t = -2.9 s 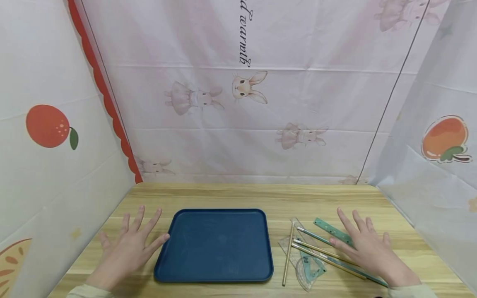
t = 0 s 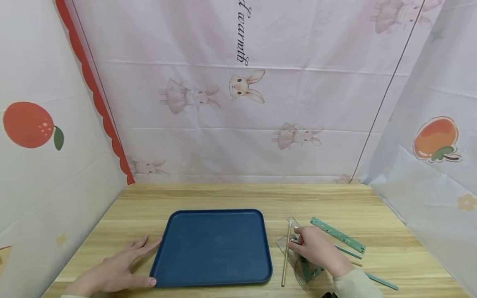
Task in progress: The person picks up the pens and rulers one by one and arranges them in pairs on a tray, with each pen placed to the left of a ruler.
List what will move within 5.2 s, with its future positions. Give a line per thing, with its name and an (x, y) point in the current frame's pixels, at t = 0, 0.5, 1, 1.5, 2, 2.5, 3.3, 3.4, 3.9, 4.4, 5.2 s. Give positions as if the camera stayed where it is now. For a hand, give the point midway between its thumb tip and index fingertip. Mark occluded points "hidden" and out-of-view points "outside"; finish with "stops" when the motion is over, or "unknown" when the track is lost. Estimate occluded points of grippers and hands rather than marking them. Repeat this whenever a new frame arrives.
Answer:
wooden pencil: (286, 253) (286, 253) (286, 253) (286, 254) (287, 254) (289, 249) (288, 241) (286, 240) (272, 235) (258, 233) (236, 234)
right hand: (285, 240) (285, 247) (282, 247) (280, 246) (278, 243) (278, 236) (276, 226) (276, 225) (265, 220) (252, 218) (230, 219)

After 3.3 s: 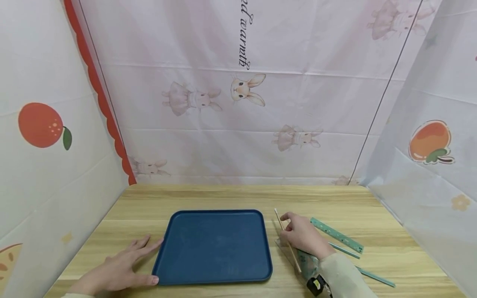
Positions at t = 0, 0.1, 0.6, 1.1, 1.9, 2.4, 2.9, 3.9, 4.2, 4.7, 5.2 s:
wooden pencil: (288, 240) (286, 239) (273, 235) (259, 233) (237, 233) (220, 233) (208, 234) (187, 241) (183, 245) (178, 246) (173, 248)
right hand: (277, 225) (276, 224) (266, 220) (253, 218) (231, 219) (215, 219) (204, 219) (186, 225) (181, 227) (176, 229) (170, 234)

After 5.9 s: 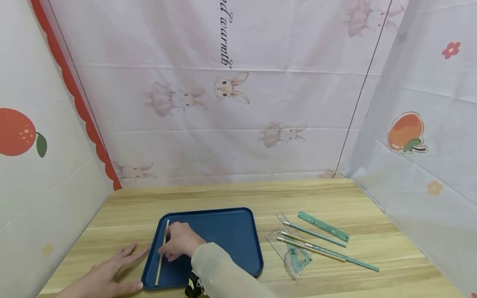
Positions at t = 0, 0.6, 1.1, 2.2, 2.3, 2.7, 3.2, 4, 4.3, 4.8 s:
right hand: (158, 243) (163, 243) (170, 242) (214, 217) (219, 215) (242, 208) (267, 206) (292, 208) (299, 209) (304, 209)

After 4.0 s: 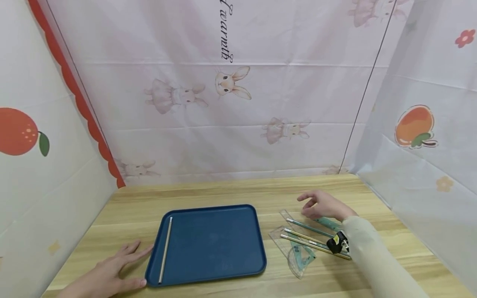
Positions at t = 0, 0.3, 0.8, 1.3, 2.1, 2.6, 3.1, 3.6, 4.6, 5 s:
green translucent straight ruler: (328, 223) (328, 223) (328, 223) (326, 222) (326, 220) (324, 219) (322, 214) (315, 208) (298, 201) (288, 200)
right hand: (296, 207) (303, 207) (309, 207) (310, 213) (308, 212) (309, 209) (311, 201) (307, 190) (292, 182) (284, 183)

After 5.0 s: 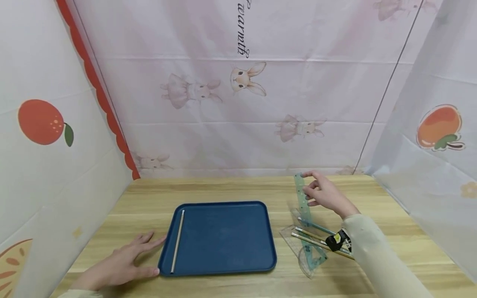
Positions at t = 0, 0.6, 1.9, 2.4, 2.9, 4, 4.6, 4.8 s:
green translucent straight ruler: (303, 200) (291, 204) (258, 219) (247, 222) (238, 225) (214, 233) (202, 236) (197, 238)
right hand: (297, 182) (287, 185) (256, 196) (246, 200) (236, 203) (212, 213) (199, 216) (195, 217)

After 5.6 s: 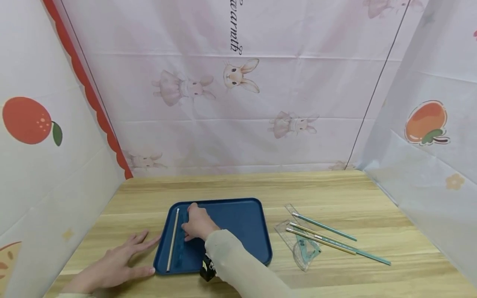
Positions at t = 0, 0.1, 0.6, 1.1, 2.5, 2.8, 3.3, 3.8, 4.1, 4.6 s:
right hand: (181, 217) (181, 217) (182, 219) (186, 217) (207, 213) (209, 213) (218, 213) (231, 213) (239, 212) (253, 212)

